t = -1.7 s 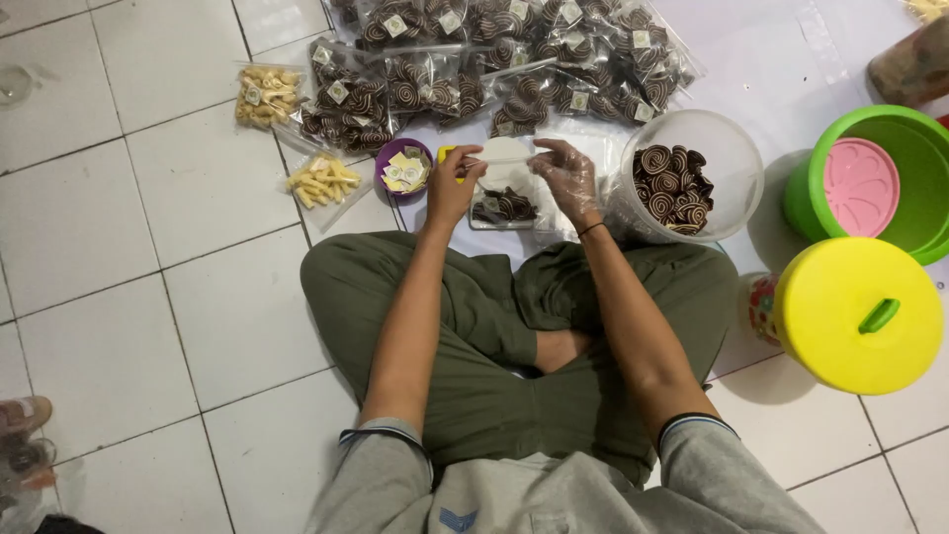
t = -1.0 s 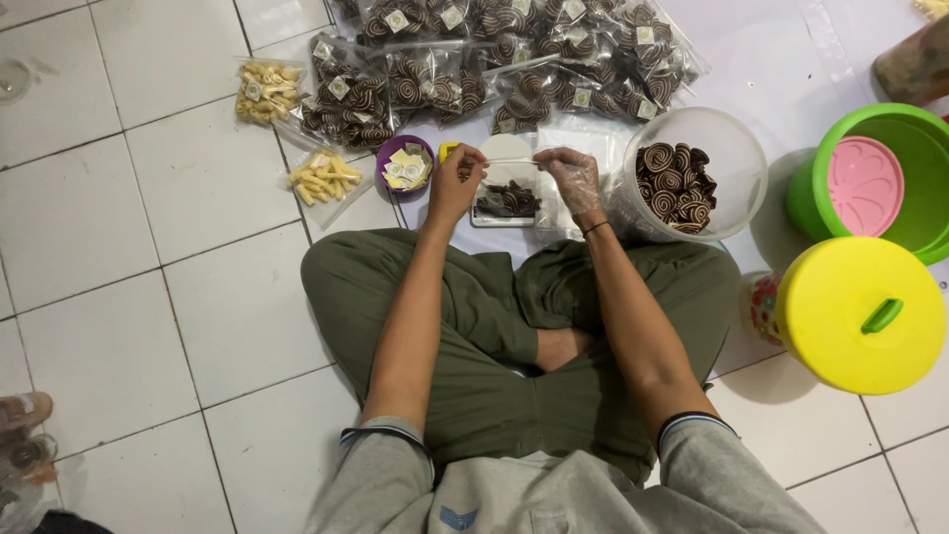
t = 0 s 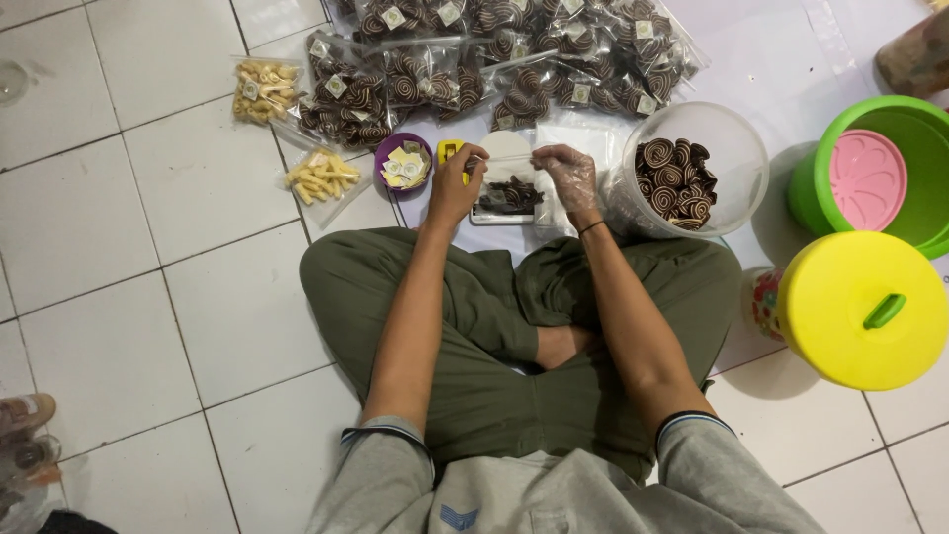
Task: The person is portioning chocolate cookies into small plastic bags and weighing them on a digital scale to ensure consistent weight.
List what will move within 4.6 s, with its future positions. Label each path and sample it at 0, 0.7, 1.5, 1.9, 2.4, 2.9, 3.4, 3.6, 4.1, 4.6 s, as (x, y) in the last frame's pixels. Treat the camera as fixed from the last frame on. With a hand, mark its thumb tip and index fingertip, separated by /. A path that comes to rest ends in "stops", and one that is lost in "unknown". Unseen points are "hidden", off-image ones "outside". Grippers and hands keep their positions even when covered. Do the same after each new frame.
clear bag of chocolate swirl cookies: (510, 190) (509, 191) (511, 191) (507, 187) (531, 163) (526, 175) stops
left hand: (480, 164)/(487, 158) (498, 169)/(497, 159) (495, 169)/(492, 172) (487, 166)/(486, 169) (448, 181)/(441, 181) (453, 171)/(456, 175) (453, 173)/(453, 177) (454, 176)/(453, 179) (459, 169)/(455, 174) (462, 183)/(458, 187)
right hand: (539, 159)/(534, 150) (531, 164)/(532, 146) (513, 169)/(513, 164) (520, 159)/(520, 157) (556, 130)/(557, 135) (552, 146)/(554, 154) (551, 152)/(551, 157) stops

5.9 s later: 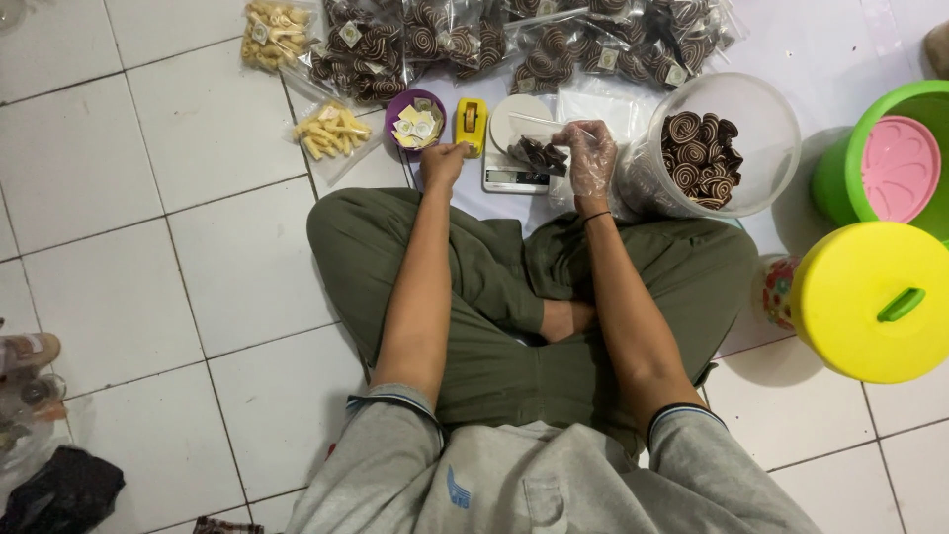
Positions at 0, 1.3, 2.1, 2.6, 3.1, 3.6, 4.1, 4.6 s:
left hand: (467, 146)/(463, 150) (526, 148)/(539, 135) (535, 129)/(542, 112) (519, 133)/(542, 135) (518, 132)/(545, 127) (544, 134)/(542, 115) (541, 132)/(540, 115) (540, 126)/(528, 121)
right hand: (565, 127)/(568, 127) (558, 119)/(561, 121) (552, 119)/(552, 117) (552, 124)/(555, 120) (554, 123)/(554, 120) (551, 127)/(551, 121) (547, 123)/(544, 122) (546, 120)/(548, 119)

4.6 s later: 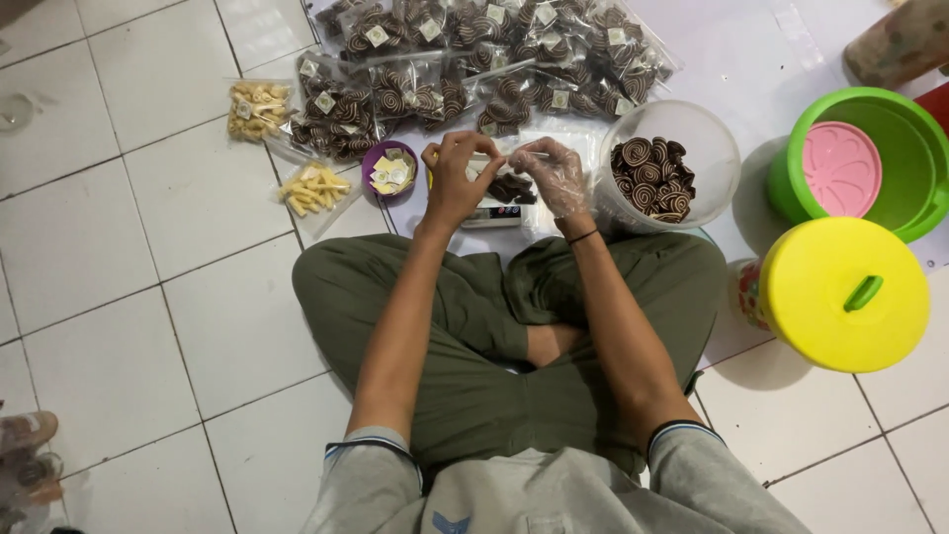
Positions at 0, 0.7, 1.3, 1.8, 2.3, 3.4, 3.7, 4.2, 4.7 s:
clear bag of chocolate swirl cookies: (507, 184) (499, 199) (477, 204) (477, 174) (521, 123) (431, 55) stops
small square paper label: hidden hidden hidden (452, 173) (507, 123) (409, 43) stops
left hand: (508, 159)/(496, 156) (496, 178)/(493, 182) (479, 168)/(477, 175) (481, 178)/(449, 160) (521, 137)/(498, 122) (449, 105)/(442, 87) (494, 158)/(497, 142) (521, 207)/(528, 196) (522, 226)/(525, 225)
right hand: (513, 152)/(515, 152) (513, 161)/(517, 158) (484, 199)/(489, 184) (487, 178)/(505, 152) (548, 141)/(558, 132) (475, 79)/(486, 55) (541, 140)/(541, 119) (539, 206)/(537, 199) (542, 215)/(540, 193)

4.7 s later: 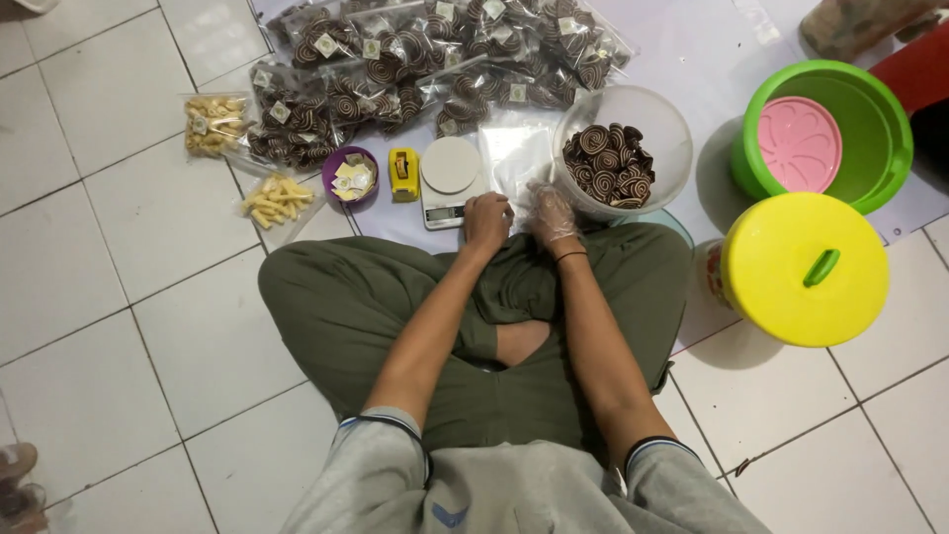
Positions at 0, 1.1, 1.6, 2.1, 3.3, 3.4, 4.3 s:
left hand: (509, 219)/(512, 218) (505, 210)/(513, 209) (446, 215)/(440, 208) (456, 226)/(446, 219) (516, 215)/(519, 200) (515, 213)/(518, 207) (520, 217)/(524, 210)
right hand: (529, 207)/(525, 185) (523, 202)/(519, 191) (519, 218)/(497, 182) (513, 201)/(501, 184) (525, 198)/(526, 182) (533, 205)/(532, 181) (531, 209)/(533, 212)

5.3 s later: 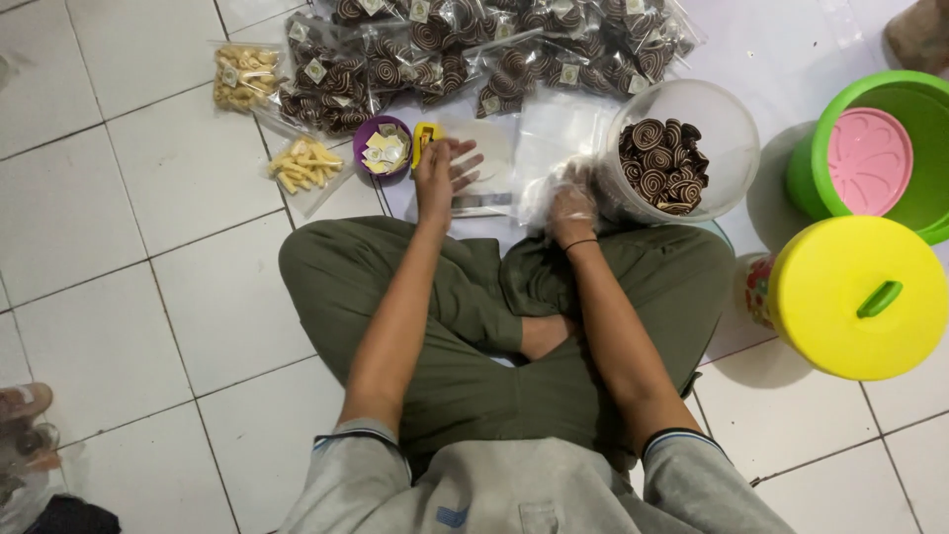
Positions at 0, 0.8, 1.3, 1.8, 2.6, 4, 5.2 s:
empty clear plastic bag: (516, 166) (544, 165) (553, 165) (554, 155) (531, 119) (550, 182) (561, 184)
left hand: (439, 143)/(454, 145) (516, 194)/(517, 204) (498, 134)/(510, 136) (525, 122)/(536, 124) (474, 83)/(484, 84) (566, 152)/(546, 151) (563, 161)/(558, 143)
right hand: (557, 200)/(551, 174) (552, 200)/(542, 186) (596, 169)/(637, 132) (583, 137)/(609, 136) (596, 133)/(604, 118) (559, 147)/(577, 143) (575, 152)/(573, 147)

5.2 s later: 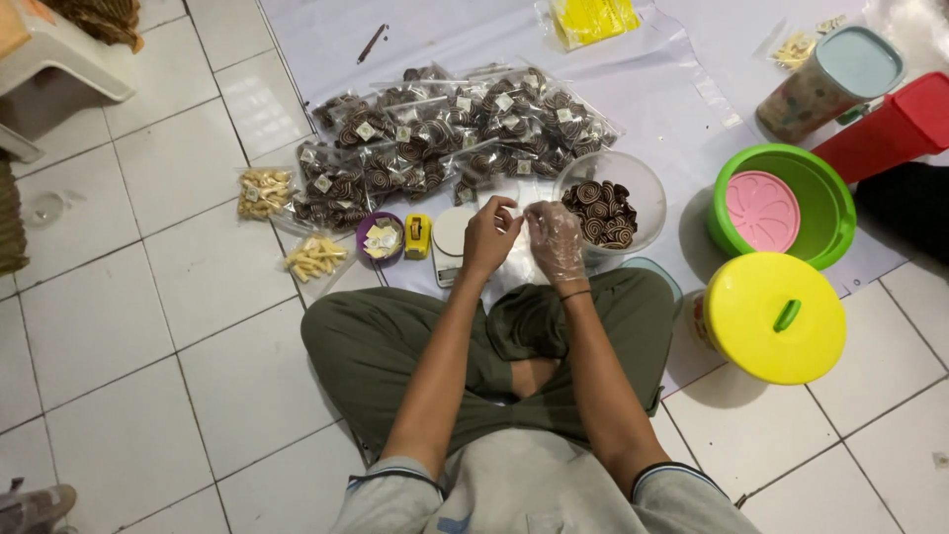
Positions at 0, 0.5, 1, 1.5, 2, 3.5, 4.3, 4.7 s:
empty clear plastic bag: (520, 240) (525, 242) (519, 232) (511, 221) (540, 240) (533, 253) stops
left hand: (519, 221)/(514, 209) (508, 229)/(508, 208) (503, 199)/(490, 192) (471, 201)/(487, 208) (549, 223)/(541, 202) (517, 227)/(536, 231) (517, 235)/(526, 222) (517, 235)/(531, 230)
right hand: (528, 213)/(526, 210) (556, 215)/(547, 206) (548, 207)/(543, 196) (545, 208)/(544, 213) (554, 215)/(555, 217) (579, 232)/(580, 229) (579, 232)/(583, 232) (583, 240)/(580, 238)

